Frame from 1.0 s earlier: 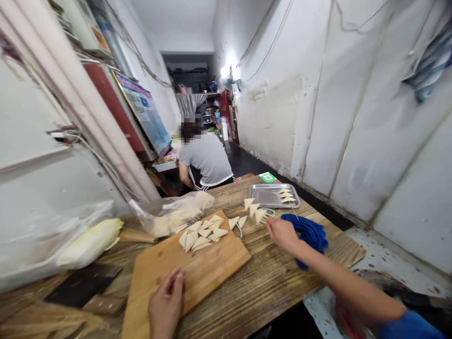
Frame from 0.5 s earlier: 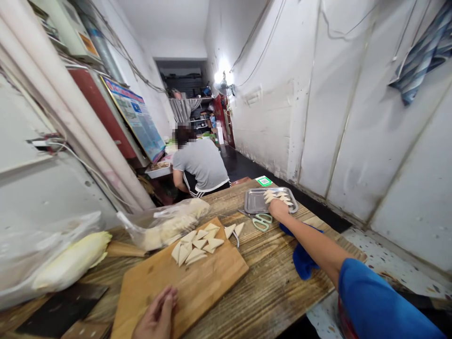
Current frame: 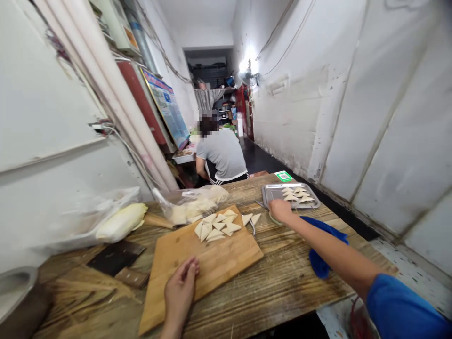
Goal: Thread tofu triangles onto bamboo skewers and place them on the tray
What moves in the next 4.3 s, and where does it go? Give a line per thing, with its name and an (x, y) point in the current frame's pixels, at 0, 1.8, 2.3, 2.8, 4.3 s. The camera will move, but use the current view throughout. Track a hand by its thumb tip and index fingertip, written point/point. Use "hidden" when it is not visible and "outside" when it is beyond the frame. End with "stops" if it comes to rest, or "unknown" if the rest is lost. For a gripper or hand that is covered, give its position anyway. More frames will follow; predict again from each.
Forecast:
bunch of bamboo skewers: hidden (83, 289) (89, 291) (93, 292) (287, 238)
tofu triangle: (246, 218) (211, 249) (211, 249) (211, 248) (219, 248)
right hand: (266, 213)/(268, 209) (215, 252)/(213, 243) (214, 252)/(213, 243) (214, 252)/(215, 245) (276, 227)/(279, 228)

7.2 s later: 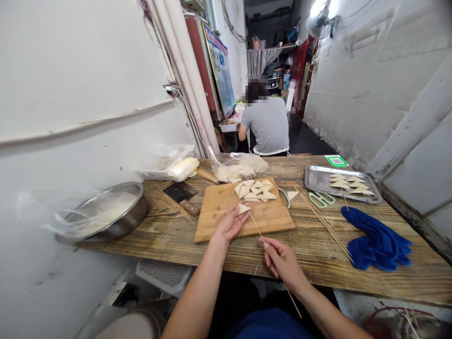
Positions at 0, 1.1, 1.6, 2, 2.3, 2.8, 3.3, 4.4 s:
bamboo skewer: (273, 260) (268, 259) (268, 259) (267, 258) (266, 259) (264, 259) (261, 257) (259, 255)
right hand: (264, 242)/(257, 239) (256, 239)/(250, 236) (256, 239)/(250, 236) (256, 237)/(250, 236) (254, 237)/(248, 237) (252, 235)/(245, 235) (250, 233)/(244, 232) (248, 231)/(242, 231)

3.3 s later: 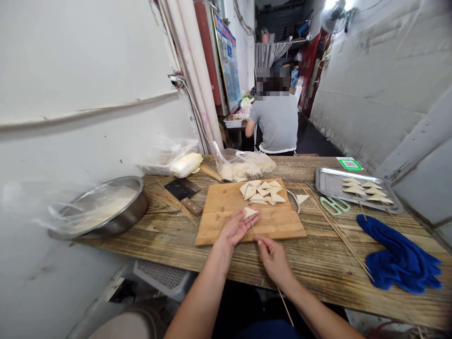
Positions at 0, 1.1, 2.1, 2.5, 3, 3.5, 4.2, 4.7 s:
bamboo skewer: (270, 268) (268, 266) (263, 259) (262, 249) (272, 246) (292, 247) (292, 249) (275, 263)
tofu triangle: (249, 213) (248, 212) (250, 215) (250, 214) (264, 220) (283, 224) (282, 227) (262, 238)
tofu triangle: (257, 197) (257, 197) (257, 197) (257, 197) (257, 197) (257, 197) (252, 201) (240, 205)
left hand: (247, 211)/(250, 209) (246, 208)/(248, 208) (248, 210)/(252, 209) (247, 210)/(251, 209) (262, 216)/(265, 217) (262, 201)/(262, 194) (258, 203)/(255, 199) (239, 204)/(243, 201)
right hand: (259, 241)/(251, 238) (256, 239)/(248, 237) (253, 231)/(247, 235) (252, 230)/(247, 234) (266, 231)/(259, 235) (289, 236)/(279, 236) (288, 239)/(279, 238) (270, 250)/(262, 250)

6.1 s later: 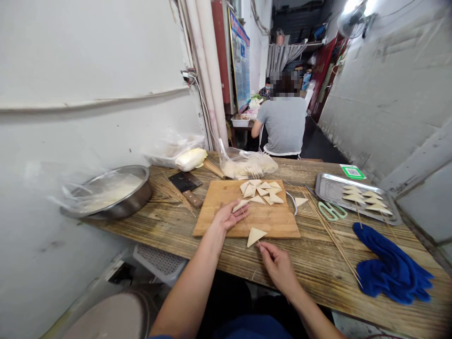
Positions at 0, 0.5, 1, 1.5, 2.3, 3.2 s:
bamboo skewer: (266, 259) (266, 259) (264, 258) (261, 256) (258, 253) (256, 248)
tofu triangle: (255, 235) (255, 235) (253, 234) (251, 231) (248, 230) (248, 224)
right hand: (261, 248)/(254, 243) (260, 247)/(253, 244) (258, 245)/(251, 242) (255, 242)/(248, 239) (254, 242)/(246, 237) (252, 235)/(244, 232)

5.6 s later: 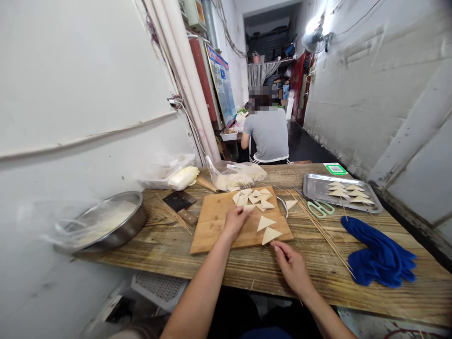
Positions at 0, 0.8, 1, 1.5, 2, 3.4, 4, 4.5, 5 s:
bamboo skewer: (278, 252) (261, 259) (259, 259) (259, 259) (259, 259) (257, 258) (255, 256) stops
tofu triangle: (270, 234) (250, 240) (248, 241) (248, 241) (249, 240) (247, 239) (245, 237) (245, 235) (244, 233)
tofu triangle: (265, 222) (244, 229) (242, 230) (243, 230) (243, 230) (242, 228) (241, 227) (240, 224) (239, 223)
tofu triangle: (249, 207) (234, 211) stops
left hand: (250, 211)/(250, 214) (231, 209)/(234, 209) (231, 210)/(234, 209) stops
right hand: (276, 247)/(269, 242) (254, 252)/(249, 248) (252, 252)/(247, 249) (252, 252)/(247, 248) (253, 252)/(247, 249) (251, 249)/(245, 246) (248, 246)/(243, 244) (248, 244)/(243, 243) (246, 243)/(241, 242)

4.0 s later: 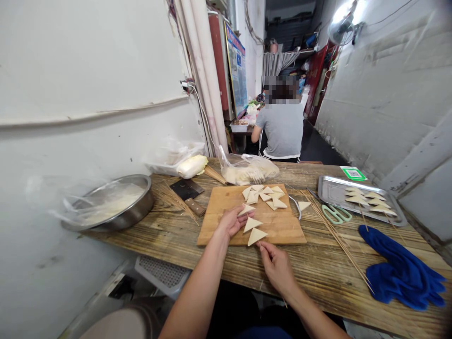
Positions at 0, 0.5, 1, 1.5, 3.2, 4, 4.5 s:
bamboo skewer: (265, 256) (264, 254) (263, 253) (262, 249) (354, 204) stops
tofu triangle: (256, 235) (255, 233) (254, 231) (253, 228) (353, 199) stops
tofu triangle: (251, 224) (250, 221) (249, 220) (249, 217) (350, 194) stops
tofu triangle: (246, 209) (247, 209) (247, 209) (246, 208) (348, 189) stops
tofu triangle: (303, 205) (303, 205) (303, 205) (303, 205) (303, 205) (310, 205) (251, 203)
bamboo skewer: hidden hidden hidden hidden (349, 248) (356, 238) (309, 238)
left hand: (245, 207)/(247, 207) (245, 207)/(247, 207) (245, 207)/(248, 207) (244, 207)/(247, 206) (251, 211)/(252, 205) (314, 206)/(316, 205) (257, 206)/(254, 201)
right hand: (261, 247)/(253, 243) (260, 245)/(253, 242) (258, 242)/(252, 240) (258, 239)/(251, 237) (337, 233)/(340, 237) (359, 234)/(356, 240) (316, 244)/(312, 249)

